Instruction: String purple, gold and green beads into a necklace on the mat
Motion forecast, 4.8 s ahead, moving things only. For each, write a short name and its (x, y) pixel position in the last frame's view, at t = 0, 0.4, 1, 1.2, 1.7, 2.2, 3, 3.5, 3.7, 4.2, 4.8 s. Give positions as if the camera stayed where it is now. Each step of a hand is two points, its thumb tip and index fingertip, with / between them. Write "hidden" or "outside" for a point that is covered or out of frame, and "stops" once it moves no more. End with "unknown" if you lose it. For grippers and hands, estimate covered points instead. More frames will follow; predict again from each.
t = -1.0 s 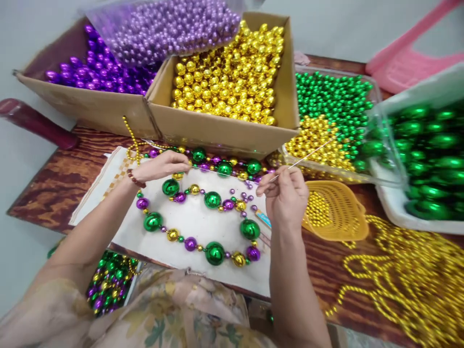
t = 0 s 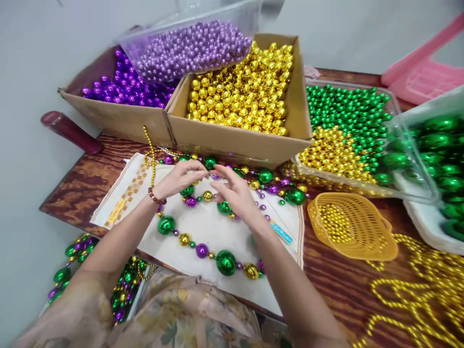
purple, gold and green bead necklace: (210, 230) (208, 228) (212, 228) (209, 231) (196, 242) (196, 234) (187, 228) (189, 224) (188, 224) (187, 225) (200, 227)
left hand: (208, 174)/(207, 180) (181, 162)/(180, 165) (148, 131)/(143, 129) (144, 143)/(139, 144) (131, 201)/(133, 204) (119, 195)/(122, 196) (110, 162)/(99, 171) (97, 117)/(82, 121) (96, 106)/(82, 108) (85, 85)/(67, 83) (109, 143)/(106, 142)
right hand: (218, 184)/(216, 173) (222, 182)/(223, 188) (217, 181)/(217, 187) (216, 180)/(215, 185) (210, 174)/(207, 177) (153, 171)/(150, 170) (114, 200)/(112, 210) (107, 181)/(103, 191) (106, 174)/(102, 183) (97, 175)/(92, 186) (147, 198)/(146, 202)

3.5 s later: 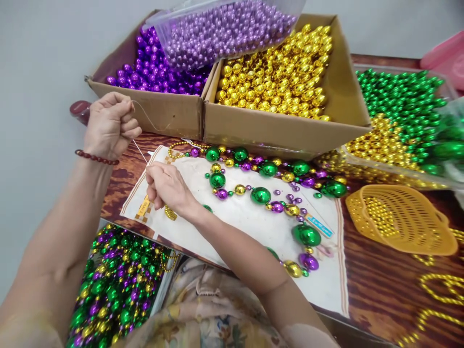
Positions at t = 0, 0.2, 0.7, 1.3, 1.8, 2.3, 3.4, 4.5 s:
purple, gold and green bead necklace: (243, 217) (242, 218) (247, 218) (244, 220) (248, 219) (260, 223) (250, 227) (248, 221)
small pink thread snips: (323, 250) (323, 250) (323, 250) (323, 250) (323, 250) (323, 250) (241, 188) (199, 180)
left hand: (136, 102)/(125, 106) (135, 89)/(124, 91) (129, 62)/(117, 58) (135, 134)/(132, 132) (193, 189)/(190, 190) (210, 189)/(209, 190) (191, 189)/(192, 191) (188, 189)/(189, 191)
right hand: (150, 173)/(149, 183) (150, 165)/(148, 174) (147, 165)/(146, 177) (183, 190)/(182, 195) (188, 204)/(186, 212) (332, 237)/(324, 237) (250, 194)/(244, 188) (201, 180)/(203, 183)

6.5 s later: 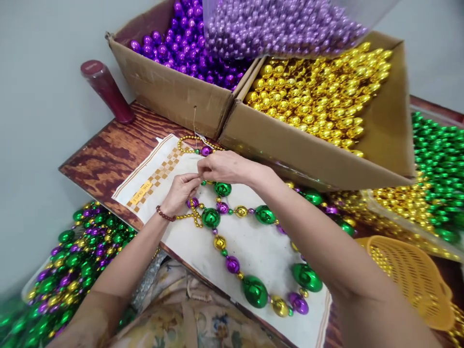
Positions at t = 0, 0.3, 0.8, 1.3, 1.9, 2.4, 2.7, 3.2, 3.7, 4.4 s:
left hand: (206, 180)/(205, 183) (208, 181)/(207, 185) (201, 181)/(201, 183) (201, 185)/(203, 187) (203, 182)/(203, 178) (199, 177)/(204, 176) (197, 176)/(198, 175) (200, 177)/(199, 175) (202, 186)/(201, 182) (193, 165)/(194, 166)
right hand: (207, 175)/(204, 178) (205, 156)/(201, 159) (212, 169)/(209, 173) (210, 172)/(208, 179) (206, 173)/(202, 180) (200, 183)/(200, 187) (203, 176)/(203, 179) (204, 203)/(202, 208) (203, 179)/(197, 182) (204, 178)/(206, 184)

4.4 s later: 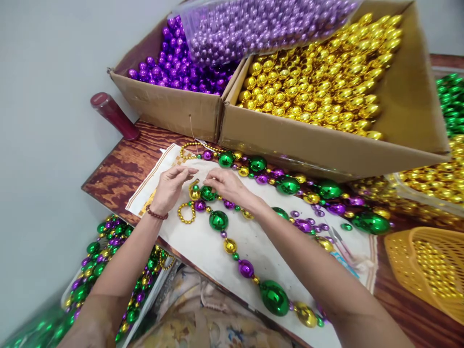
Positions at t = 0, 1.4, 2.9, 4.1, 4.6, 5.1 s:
purple, gold and green bead necklace: (254, 246) (272, 271) hidden hidden hidden hidden
left hand: (190, 171)/(192, 171) (209, 160)/(207, 174) unknown
right hand: (205, 182)/(208, 188) (277, 181)/(258, 190) unknown

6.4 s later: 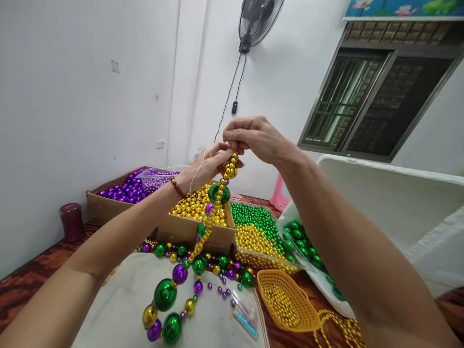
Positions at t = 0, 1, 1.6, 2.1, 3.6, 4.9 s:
purple, gold and green bead necklace: (196, 251) (183, 315) (205, 315) (198, 322) (190, 308) (186, 313)
left hand: (238, 147)/(238, 150) (221, 241)/(218, 243) (227, 250)/(224, 251) (221, 271)/(215, 270) (198, 291)/(194, 293) (202, 285)/(195, 283)
right hand: (221, 134)/(230, 142) (232, 228)/(233, 233) (221, 274)/(214, 275) (214, 289)/(206, 289) (217, 269)/(213, 273) (203, 276)/(197, 281)

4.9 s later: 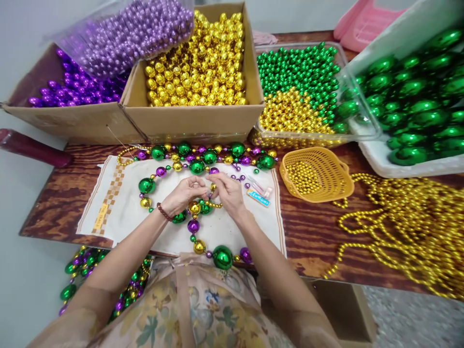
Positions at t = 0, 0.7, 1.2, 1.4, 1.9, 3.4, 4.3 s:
left hand: (212, 192)/(205, 187) (208, 192)/(203, 191) (206, 193)/(200, 190) (207, 194)/(203, 196) (203, 189)/(202, 194) (207, 189)/(198, 188) (203, 187)/(194, 188)
right hand: (214, 179)/(208, 183) (220, 210)/(219, 216) (214, 220)/(216, 227) (222, 182)/(218, 184) (204, 187)/(200, 190) (193, 189)/(189, 194) (199, 197)/(200, 201)

